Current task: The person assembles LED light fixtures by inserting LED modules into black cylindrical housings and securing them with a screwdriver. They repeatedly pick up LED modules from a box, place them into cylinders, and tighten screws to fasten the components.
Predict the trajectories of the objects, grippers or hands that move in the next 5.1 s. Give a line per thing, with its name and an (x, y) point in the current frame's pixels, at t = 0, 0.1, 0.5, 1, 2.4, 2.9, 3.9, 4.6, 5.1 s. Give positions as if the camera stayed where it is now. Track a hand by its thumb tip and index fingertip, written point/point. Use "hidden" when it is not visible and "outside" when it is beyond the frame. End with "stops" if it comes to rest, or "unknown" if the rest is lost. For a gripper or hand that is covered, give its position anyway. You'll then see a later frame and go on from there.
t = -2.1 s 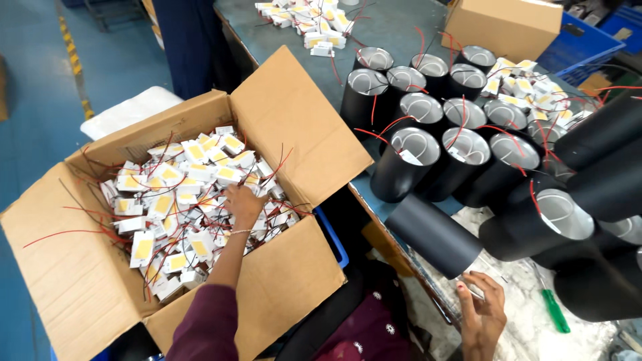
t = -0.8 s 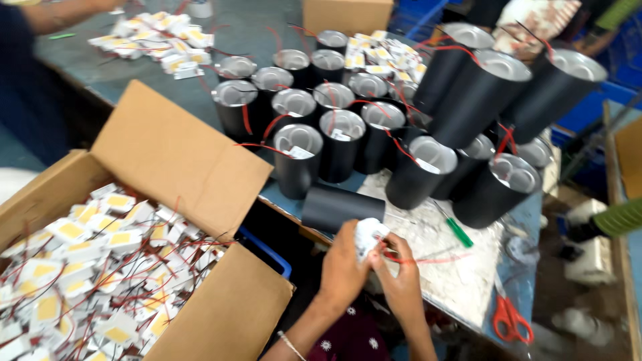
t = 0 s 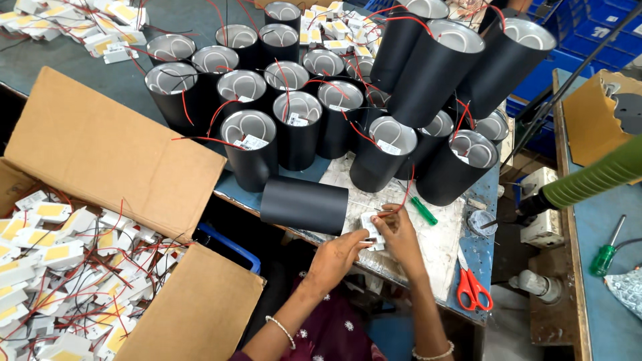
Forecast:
white LED module with wires: (372, 229) (372, 227) (370, 222) (370, 227) (364, 224) (360, 222) (364, 225) (365, 229) (368, 227)
left hand: (359, 246)/(366, 233) (359, 245)/(366, 237) (355, 242)/(363, 236) (359, 247)/(360, 241) (355, 242)/(355, 238) (357, 242)/(355, 240) (349, 236)/(354, 231) (297, 201)/(263, 180) (359, 247)/(363, 228)
right hand: (375, 219)/(382, 208) (384, 215)/(397, 208) (376, 242)/(374, 241) (382, 238)/(385, 234) (371, 241)/(376, 224) (369, 237)/(372, 225) (374, 221)/(379, 197) (373, 230)/(370, 225) (375, 237)/(375, 232)

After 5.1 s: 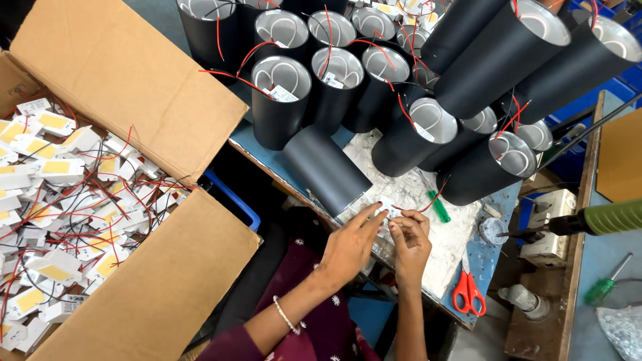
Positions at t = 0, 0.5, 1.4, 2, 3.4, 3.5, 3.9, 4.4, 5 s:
white LED module with wires: (388, 214) (386, 212) (382, 212) (383, 211) (381, 210) (385, 211) (383, 205) (440, 201) (437, 234)
black cylindrical housing: (327, 170) (327, 170) (327, 170) (327, 170) (327, 170) (326, 172) (326, 186) (357, 196) (386, 212)
left hand: (376, 231)/(384, 213) (373, 222)/(370, 218) (359, 222)/(364, 218) (373, 231)/(369, 219) (358, 205)/(355, 189) (359, 179)/(347, 150) (332, 216)/(348, 170) (356, 240)/(358, 156) (402, 227)/(398, 192)
right hand: (390, 225)/(392, 220) (381, 226)/(384, 224) (381, 225)/(393, 205) (382, 225)/(392, 206) (397, 214)/(406, 210) (378, 210)/(400, 210) (373, 209)/(389, 212) (440, 219)/(442, 191) (470, 229)/(444, 190)

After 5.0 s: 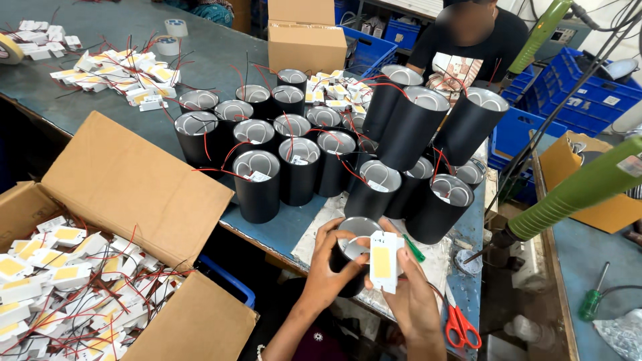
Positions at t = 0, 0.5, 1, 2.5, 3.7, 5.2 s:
white LED module with wires: (384, 261) (373, 260) (373, 262) (379, 253) (347, 240) (342, 244)
left hand: (362, 264)/(353, 236) (366, 262)/(366, 252) (362, 265)/(365, 257) (300, 283)/(303, 276) (355, 286)/(337, 220) (355, 289)/(323, 234)
right hand: (404, 250)/(383, 225) (391, 243)/(364, 234) (389, 243)/(365, 234) (396, 237)/(373, 227) (348, 251)/(349, 228) (340, 262)/(348, 256)

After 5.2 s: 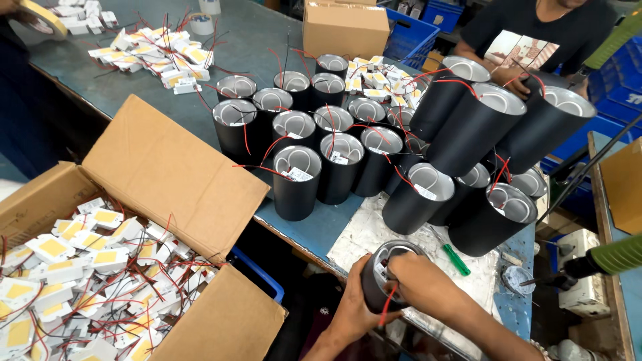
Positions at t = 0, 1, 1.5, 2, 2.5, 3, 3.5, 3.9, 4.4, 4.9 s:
black cylindrical housing: (391, 278) (388, 70) (367, 87) (365, 107) (364, 89) stops
black cylindrical housing: (296, 183) (296, 183) (296, 183) (296, 183) (296, 183) (299, 187) (310, 161) (323, 149) stops
black cylindrical housing: (338, 168) (338, 168) (338, 168) (338, 168) (338, 168) (343, 181) (348, 160) (357, 146) stops
black cylindrical housing: (331, 126) (331, 126) (331, 126) (331, 126) (331, 126) (331, 126) (329, 123) (330, 114) stops
left hand: (403, 316)/(368, 251) (358, 238)/(347, 246) unknown
right hand: (387, 285)/(396, 278) (402, 107)/(420, 84) (362, 82)/(369, 70) (361, 111)/(368, 101) (338, 201)/(369, 173) (321, 209)/(370, 185) (335, 189)/(373, 162) (348, 173)/(365, 171) (351, 172)/(356, 182) (346, 172)/(351, 181)

